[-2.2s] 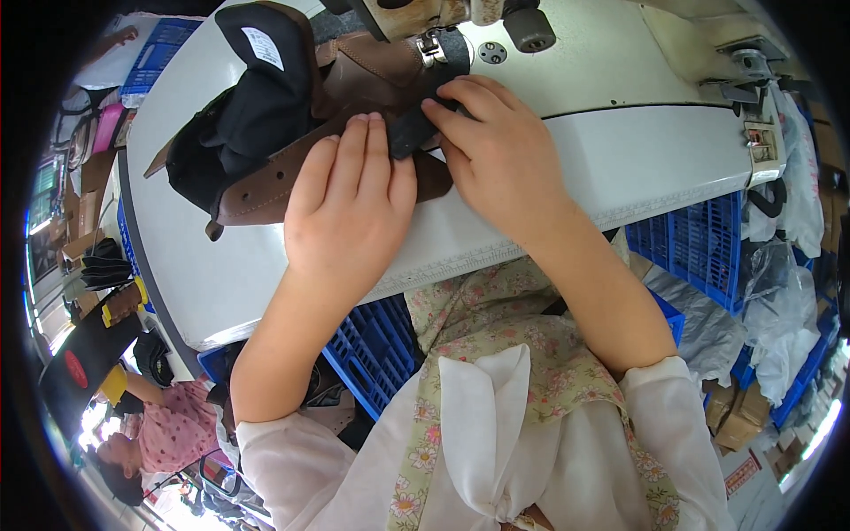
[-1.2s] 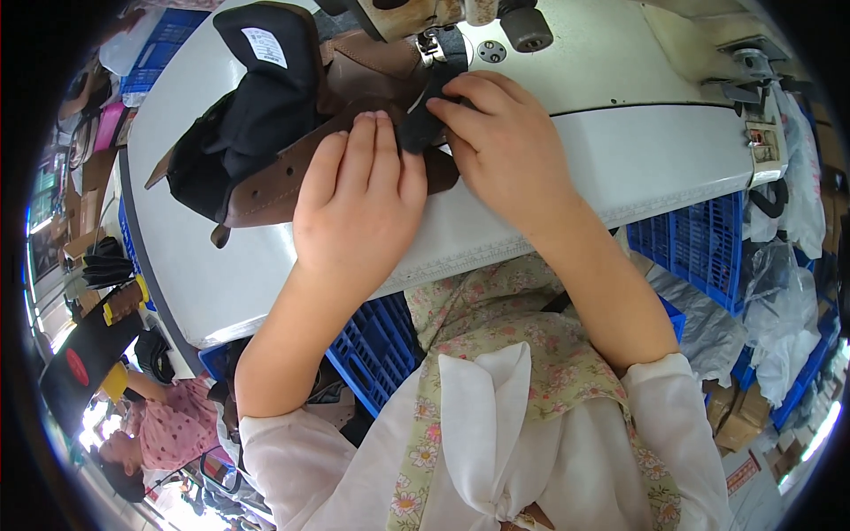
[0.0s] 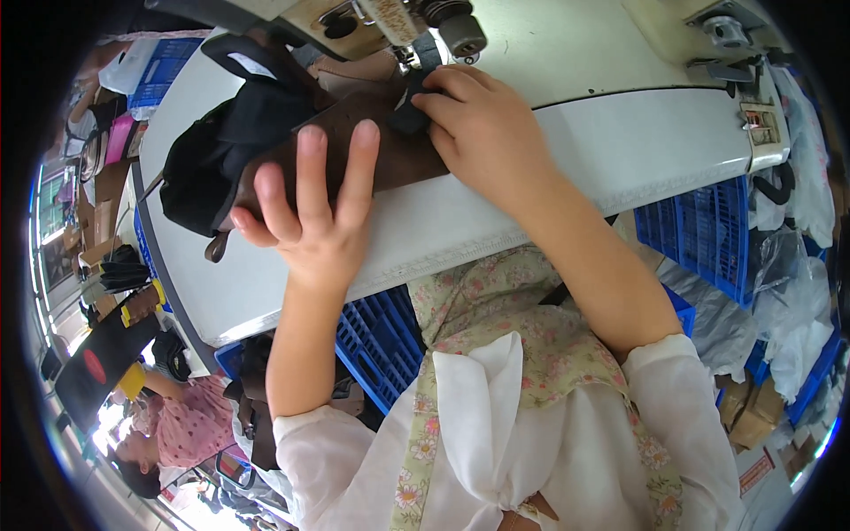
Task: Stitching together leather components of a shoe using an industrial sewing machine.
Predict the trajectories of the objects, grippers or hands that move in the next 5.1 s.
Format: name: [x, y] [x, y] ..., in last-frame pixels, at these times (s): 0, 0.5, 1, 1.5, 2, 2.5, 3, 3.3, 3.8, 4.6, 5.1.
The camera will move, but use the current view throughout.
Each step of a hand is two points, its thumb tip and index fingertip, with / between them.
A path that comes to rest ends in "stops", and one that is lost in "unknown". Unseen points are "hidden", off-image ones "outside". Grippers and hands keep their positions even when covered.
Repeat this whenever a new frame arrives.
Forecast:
brown leather shoe upper with black lining and trim: [299, 139] [294, 136] [308, 149] [313, 156] [316, 157] [325, 159] [328, 155] [329, 153] [327, 150] stops
left hand: [344, 167]/[369, 128] [323, 157]/[332, 113] [345, 204]/[350, 172] [358, 201]/[359, 173] [375, 204]/[377, 168] [393, 204]/[396, 163] [406, 190]/[405, 153] [405, 184]/[404, 147] [401, 186]/[404, 146] [403, 177]/[405, 142] [400, 178]/[403, 138]
right hand: [438, 124]/[429, 107] [437, 121]/[422, 100] [433, 138]/[417, 114] [441, 134]/[420, 110] [452, 119]/[426, 99] [459, 123]/[434, 113] [468, 105]/[440, 95] [466, 106]/[436, 98] [473, 92]/[438, 88] [465, 93]/[435, 82] [458, 82]/[438, 75]

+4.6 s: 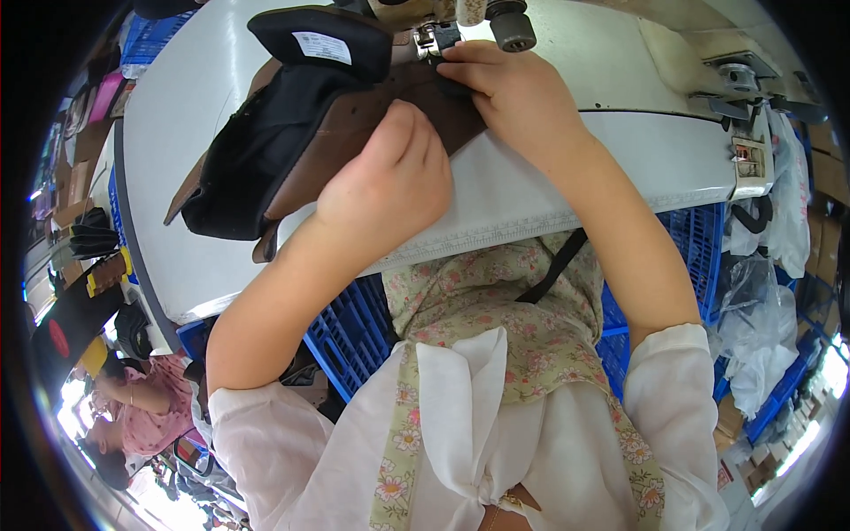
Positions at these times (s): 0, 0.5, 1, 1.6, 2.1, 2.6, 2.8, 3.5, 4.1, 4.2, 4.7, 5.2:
brown leather shoe upper with black lining and trim: [328, 117] [329, 116] [329, 117] [330, 113] [335, 114] [332, 108] [331, 109] [329, 106] [317, 104] [317, 104] [316, 103] [313, 98]
left hand: [402, 160]/[410, 125] [399, 161]/[408, 121] [401, 165]/[405, 126] [402, 164]/[408, 126] [418, 160]/[418, 122] [416, 150]/[419, 114] [413, 148]/[417, 113] [424, 145]/[423, 111] [402, 141]/[413, 97] [402, 141]/[413, 97] [403, 146]/[418, 99] [408, 129]/[423, 88]
right hand: [475, 86]/[447, 71] [471, 75]/[452, 64] [468, 70]/[472, 71] [469, 90]/[450, 73] [473, 78]/[459, 60] [480, 72]/[454, 52] [476, 70]/[449, 50] [473, 64]/[458, 51] [481, 69]/[459, 62] [473, 67]/[455, 62] [478, 69]/[455, 62] [467, 75]/[459, 64]

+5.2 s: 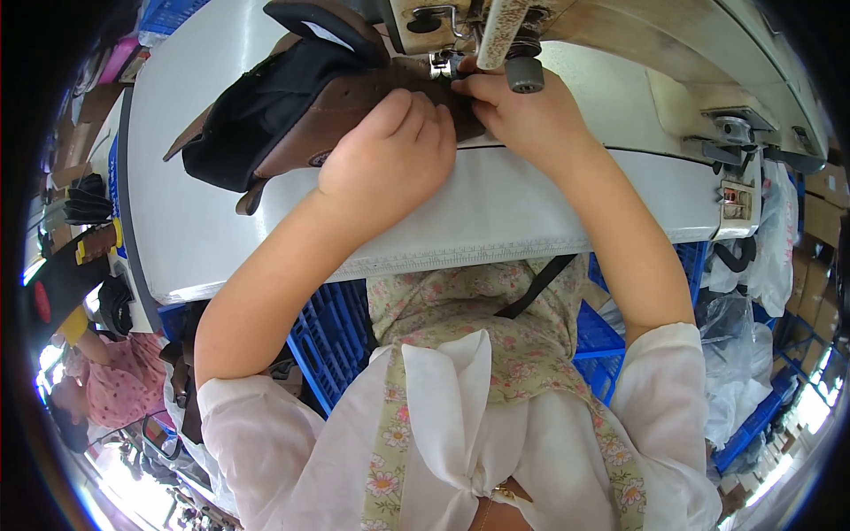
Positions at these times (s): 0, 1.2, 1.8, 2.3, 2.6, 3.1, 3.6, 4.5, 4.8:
brown leather shoe upper with black lining and trim: [325, 101] [321, 92] [318, 91] [320, 92] [321, 90] [319, 89] [318, 84] [315, 79] [314, 77]
left hand: [412, 144]/[431, 107] [405, 147]/[430, 104] [416, 137]/[435, 98] [416, 134]/[440, 101] [416, 136]/[442, 103] [422, 135]/[437, 106] [415, 131]/[441, 101] [400, 128]/[428, 95] [403, 126]/[430, 93]
right hand: [474, 98]/[468, 86] [502, 96]/[458, 78] [516, 89]/[467, 74] [503, 86]/[458, 80] [502, 86]/[453, 81] [506, 91]/[455, 80] [505, 90]/[458, 74] [504, 81]/[455, 73] [505, 83]/[458, 72]

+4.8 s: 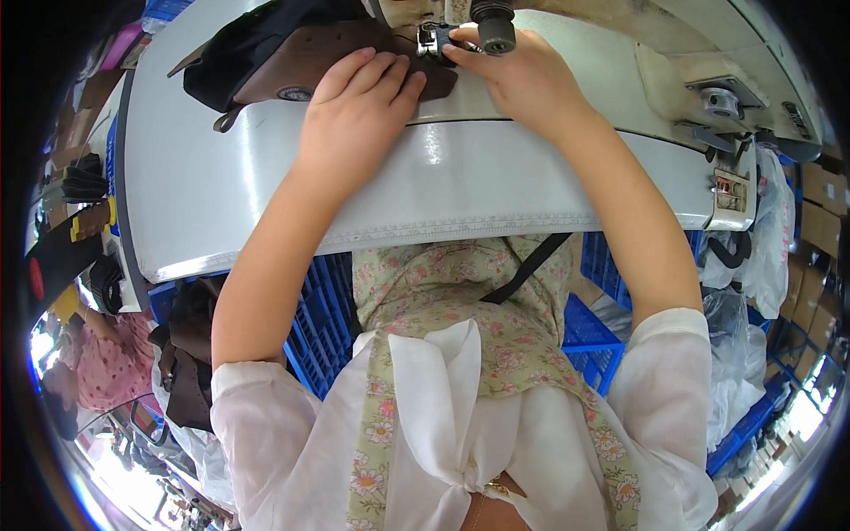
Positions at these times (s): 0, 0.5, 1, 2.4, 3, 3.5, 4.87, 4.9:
left hand: [389, 103]/[417, 72] [399, 104]/[423, 71] [405, 104]/[427, 73] [382, 100]/[413, 72] [385, 103]/[415, 71] [389, 99]/[423, 70] [368, 102]/[412, 75] [368, 102]/[413, 75]

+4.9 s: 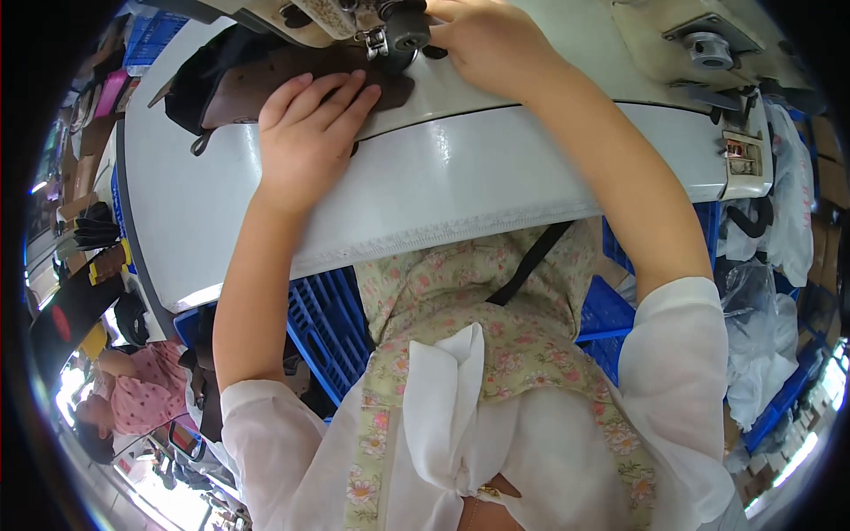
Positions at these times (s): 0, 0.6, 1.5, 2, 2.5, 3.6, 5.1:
brown leather shoe upper with black lining and trim: [272, 77] [270, 76] [292, 85] [281, 89] [278, 100] [270, 105] [259, 112]
left hand: [336, 120]/[373, 84] [330, 113]/[368, 78] [276, 140]/[258, 122] [303, 94]/[316, 94] [292, 122]/[302, 104] [317, 102]/[315, 87] [336, 136]/[319, 145]
right hand: [442, 50]/[423, 40] [422, 59]/[400, 48] [436, 65]/[413, 60] [431, 69]/[410, 67] [437, 74]/[403, 70] [428, 78]/[400, 74] [419, 84]/[403, 80]

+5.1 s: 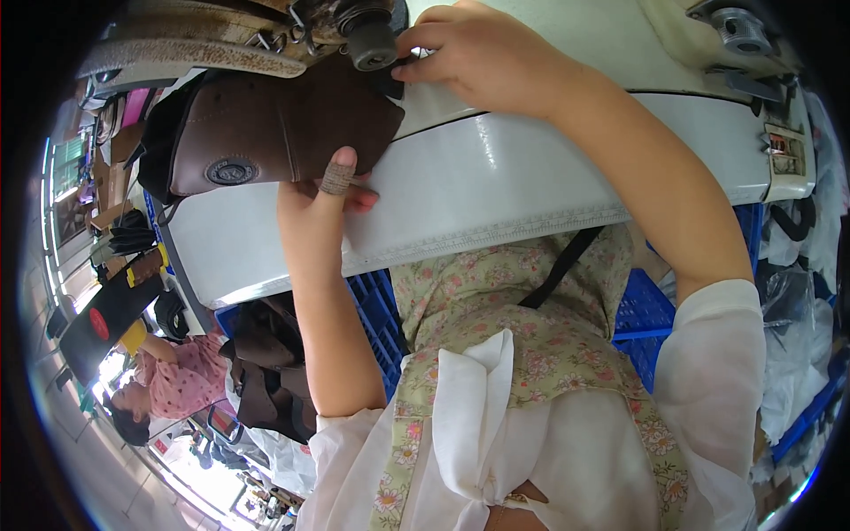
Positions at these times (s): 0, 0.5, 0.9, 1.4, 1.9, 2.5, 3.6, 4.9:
brown leather shoe upper with black lining and trim: [266, 129] [265, 132] [262, 124] [257, 118] [264, 133] [264, 123] [281, 132] [288, 126]
left hand: [346, 145]/[334, 151] [352, 182]/[373, 139] [331, 147]/[365, 112] [332, 124]/[354, 87] [349, 143]/[346, 111] [368, 122]/[369, 95] [389, 130]/[386, 102] [403, 124]/[401, 99]
right hand: [426, 82]/[411, 78] [425, 80]/[402, 79] [424, 75]/[406, 74] [428, 66]/[392, 75] [429, 67]/[399, 72] [425, 58]/[415, 58] [397, 54]/[430, 48] [413, 42]/[426, 35]

